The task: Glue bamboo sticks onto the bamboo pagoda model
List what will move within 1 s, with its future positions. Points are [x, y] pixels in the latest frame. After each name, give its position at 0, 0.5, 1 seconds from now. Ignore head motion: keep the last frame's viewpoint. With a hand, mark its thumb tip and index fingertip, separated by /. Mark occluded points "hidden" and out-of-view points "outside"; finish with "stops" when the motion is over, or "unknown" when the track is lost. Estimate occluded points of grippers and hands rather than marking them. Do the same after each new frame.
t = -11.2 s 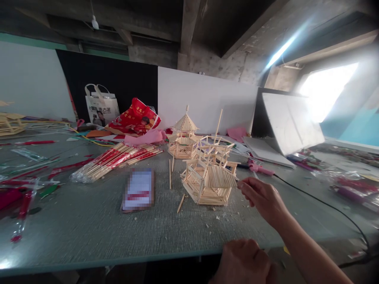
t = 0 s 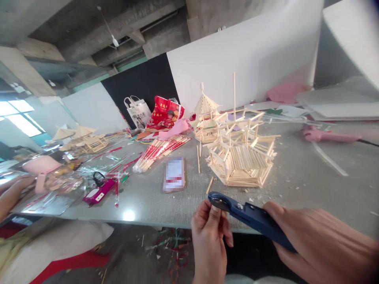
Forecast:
right hand: [285, 238]/[269, 212] [285, 236]/[266, 210] [279, 236]/[273, 226]

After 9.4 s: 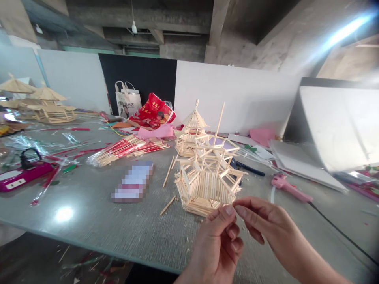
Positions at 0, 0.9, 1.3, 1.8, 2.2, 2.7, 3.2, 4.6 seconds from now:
left hand: [232, 208]/[231, 212] [233, 205]/[230, 211] [232, 204]/[230, 210] [225, 203]/[230, 208] [229, 205]/[230, 209] [225, 207]/[231, 212] stops
right hand: [235, 206]/[228, 209] [232, 199]/[232, 206] [232, 199]/[232, 207] [232, 201]/[231, 205] [230, 204]/[230, 205] [230, 205]/[229, 206] [228, 202]/[229, 205] [232, 204]/[232, 207]

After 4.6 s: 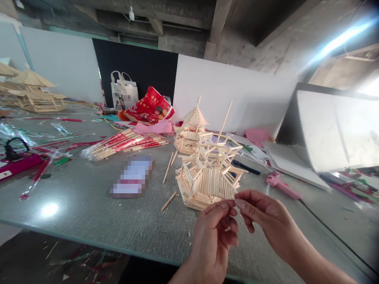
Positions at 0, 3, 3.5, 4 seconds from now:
short bamboo stick: [169, 201] [162, 205] [228, 246] [282, 217]
left hand: [228, 203]/[233, 205] [151, 215]/[153, 221] [215, 258]/[210, 274] [195, 234]/[202, 235]
right hand: [236, 199]/[234, 202] [253, 224]/[258, 239] [239, 261]/[225, 265] [287, 236]/[274, 221]

